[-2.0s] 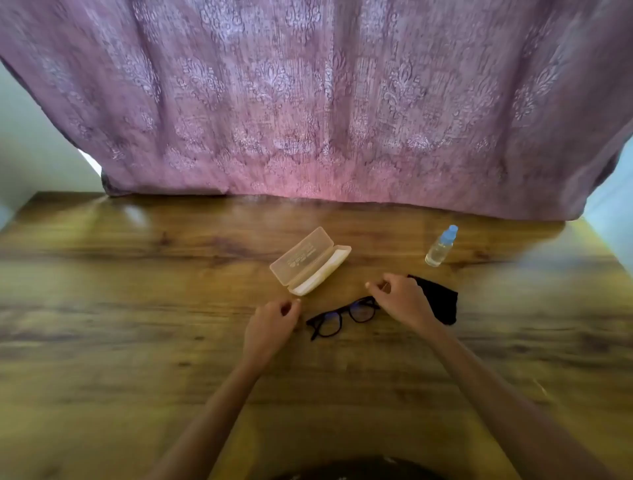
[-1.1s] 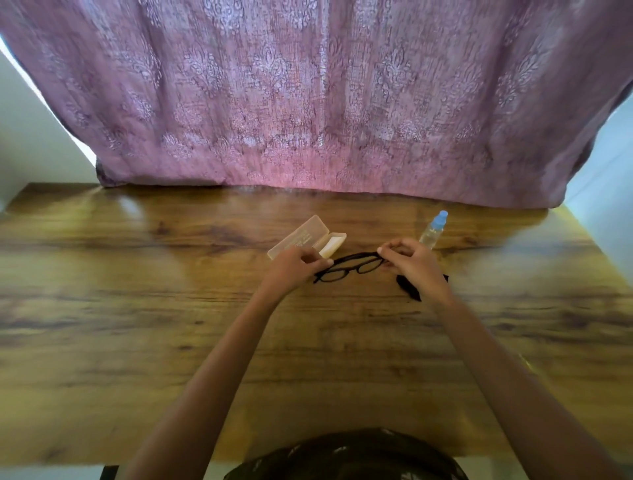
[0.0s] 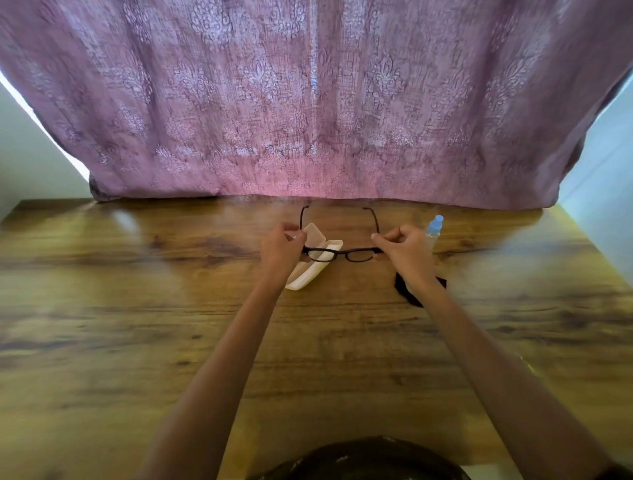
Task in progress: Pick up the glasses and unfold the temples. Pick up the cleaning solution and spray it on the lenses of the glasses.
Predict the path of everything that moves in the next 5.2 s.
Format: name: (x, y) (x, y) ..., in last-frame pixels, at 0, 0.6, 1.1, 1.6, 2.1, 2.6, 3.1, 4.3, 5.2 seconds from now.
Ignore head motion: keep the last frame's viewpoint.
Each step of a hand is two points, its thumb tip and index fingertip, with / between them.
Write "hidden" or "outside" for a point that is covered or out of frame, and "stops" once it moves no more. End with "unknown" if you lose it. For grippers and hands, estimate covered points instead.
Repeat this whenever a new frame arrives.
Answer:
black-framed glasses: (341, 252) (363, 216) (375, 190) (369, 207) (367, 225) (358, 233) (354, 237) stops
small clear spray bottle with blue top: (433, 232) (433, 232) (433, 232) (430, 225) (403, 226) (360, 249) (360, 252) (427, 225) (427, 238)
left hand: (303, 231)/(298, 226) (320, 220)/(326, 206) (331, 196)/(333, 184) (325, 222)/(326, 211) (327, 243)/(333, 232) (313, 257)/(319, 240) (315, 260)/(317, 244) stops
right hand: (373, 236)/(383, 242) (388, 203)/(396, 208) (430, 193)/(433, 198) (424, 231)/(440, 210) (404, 236)/(397, 208) (347, 260)/(341, 227) (344, 268)/(346, 231) (415, 229)/(427, 224) (414, 257)/(437, 246)

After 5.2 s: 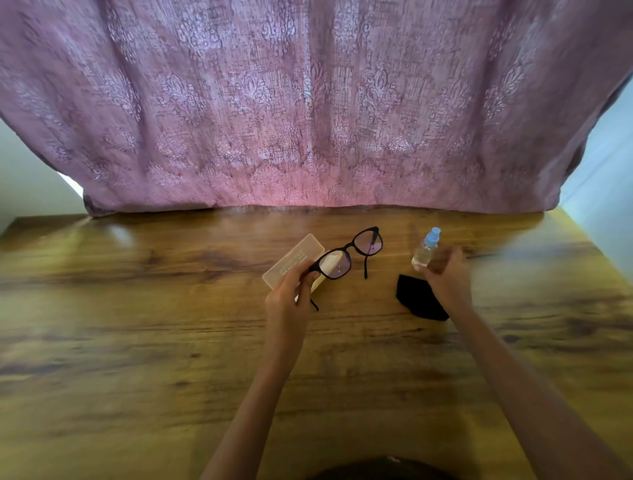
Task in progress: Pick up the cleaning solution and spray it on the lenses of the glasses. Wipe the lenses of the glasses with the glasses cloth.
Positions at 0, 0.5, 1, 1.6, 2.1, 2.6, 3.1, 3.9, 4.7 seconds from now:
black glasses cloth: (418, 298) (417, 305) (377, 317) (353, 308) (365, 297) (363, 295) (362, 291) (363, 311) (349, 299)
right hand: (414, 265)/(438, 254) (408, 289)/(418, 290) (365, 269)/(370, 262) (344, 278)/(341, 258) (351, 267)/(348, 250) (350, 267)/(347, 253) (349, 263)/(346, 250) (347, 282)/(344, 266) (338, 271)/(333, 256)

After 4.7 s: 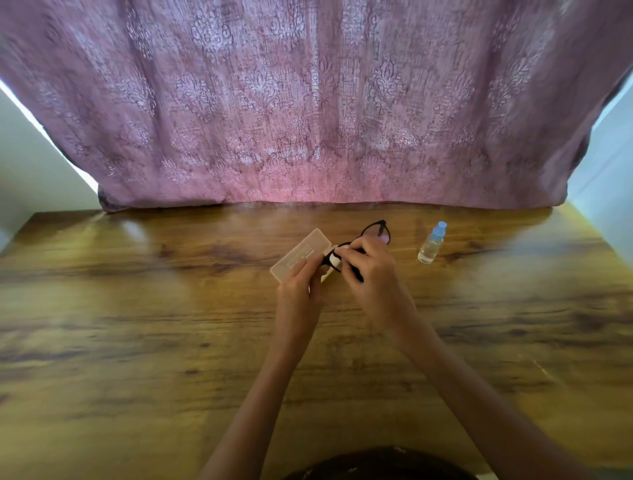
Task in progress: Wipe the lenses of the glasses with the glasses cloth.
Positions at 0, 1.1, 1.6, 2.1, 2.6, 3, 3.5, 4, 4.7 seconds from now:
black-framed glasses: (356, 241) (353, 239) (354, 238) (350, 248) (349, 248) (353, 244) (351, 241) (343, 225) (343, 223)
black glasses cloth: (355, 270) (385, 249) (396, 235) (393, 245) (394, 246) (385, 258) (383, 255) (390, 245) (388, 247)
left hand: (319, 269)/(326, 252) (311, 266)/(316, 254) (317, 262)/(325, 251) (343, 246)/(346, 261) (345, 245)/(351, 262) (349, 239)/(351, 258) (348, 236)/(352, 254) (340, 221)/(341, 240) (338, 220)/(342, 238)
right hand: (345, 263)/(339, 248) (373, 239)/(368, 227) (385, 224)/(381, 216) (380, 230)/(379, 222) (378, 235)/(374, 225) (370, 242)/(364, 230) (368, 240)/(362, 225) (378, 229)/(374, 215) (372, 228)/(369, 213)

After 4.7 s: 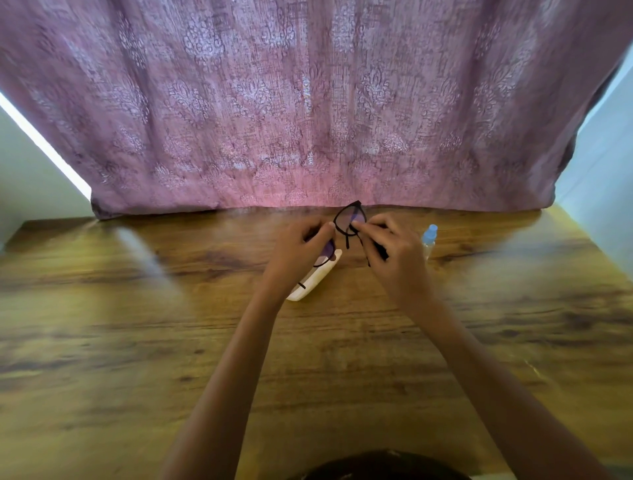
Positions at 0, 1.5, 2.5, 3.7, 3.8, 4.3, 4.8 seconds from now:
black glasses cloth: (380, 250) (373, 239) (371, 241) (373, 243) (372, 244) (361, 255) (373, 236)
right hand: (364, 232)/(361, 217) (360, 222)/(357, 207) (358, 225)/(355, 208) (359, 225)/(356, 211) (357, 225)/(355, 211) (347, 235)/(341, 219) (362, 219)/(360, 203)

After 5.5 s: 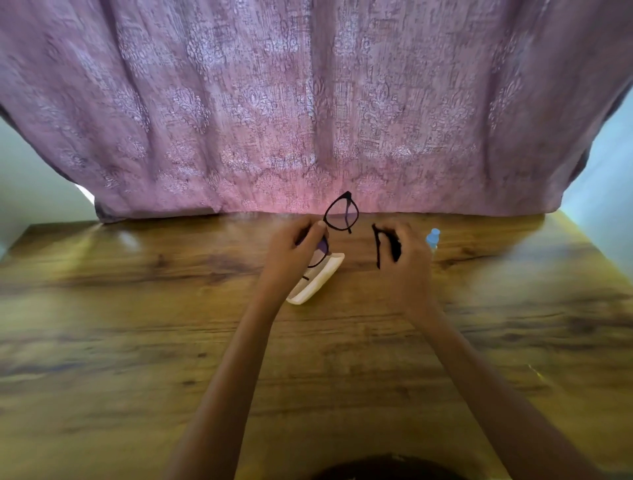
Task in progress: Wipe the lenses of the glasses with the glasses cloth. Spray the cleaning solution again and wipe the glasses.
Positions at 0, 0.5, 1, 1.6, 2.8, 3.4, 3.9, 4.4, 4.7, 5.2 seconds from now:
black-framed glasses: (325, 224) (326, 227) (327, 233) (338, 235) (332, 224) (338, 223) stops
small clear spray bottle with blue top: (432, 241) (432, 241) (432, 241) (432, 241) (427, 248) (370, 258) (344, 243) (341, 246) (340, 241) (370, 233)
black glasses cloth: (389, 245) (389, 291) (391, 296) stops
left hand: (320, 222)/(330, 239) (318, 227)/(331, 234) (318, 237)/(330, 235) (316, 233)/(314, 229) (297, 228)/(299, 230) (301, 230)/(301, 236) (300, 233)/(301, 236) stops
right hand: (385, 234)/(379, 226) (387, 285)/(385, 284) (374, 190)/(367, 192) (324, 220)/(324, 223) (418, 246)/(432, 228) (370, 246)/(357, 247) (330, 245)/(328, 212) (327, 261)/(326, 221) (324, 254)/(326, 212) (348, 240)/(359, 204)

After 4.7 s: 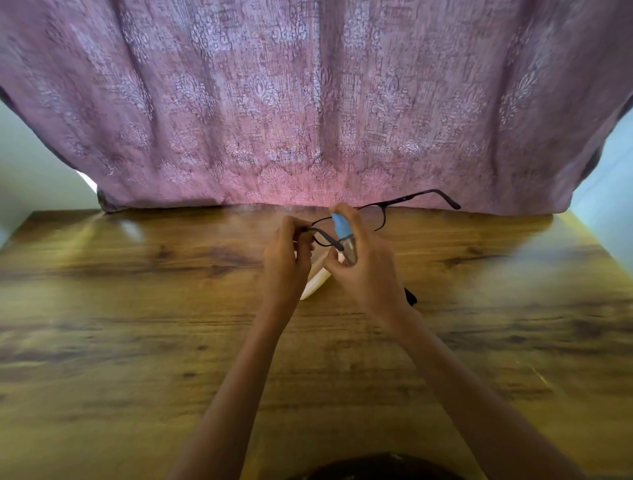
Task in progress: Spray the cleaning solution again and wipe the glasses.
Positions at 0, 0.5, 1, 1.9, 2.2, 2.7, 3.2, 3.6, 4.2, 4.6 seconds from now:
small clear spray bottle with blue top: (345, 239) (376, 231) (385, 231) (389, 235) (418, 237) (425, 253) (427, 260) stops
black glasses cloth: (409, 298) (409, 298) (409, 298) (409, 298) (409, 298) (409, 298) (409, 298) (403, 297) (377, 258) (349, 260)
left hand: (304, 234)/(308, 231) (301, 232)/(306, 230) (299, 231)/(305, 231) (299, 234)/(304, 234) (299, 233)/(305, 235) (300, 235)/(305, 235) (301, 237)/(305, 238) (302, 237)/(306, 240) (309, 243)/(315, 242) (307, 244)/(315, 241)
right hand: (328, 251)/(332, 207) (353, 237)/(366, 200) (361, 238)/(375, 204) (365, 241)/(380, 209) (408, 238)/(422, 209) (417, 251)/(426, 245) (414, 269)/(445, 264) (397, 297)/(408, 300) (355, 245)/(358, 235) (335, 250)/(343, 232)

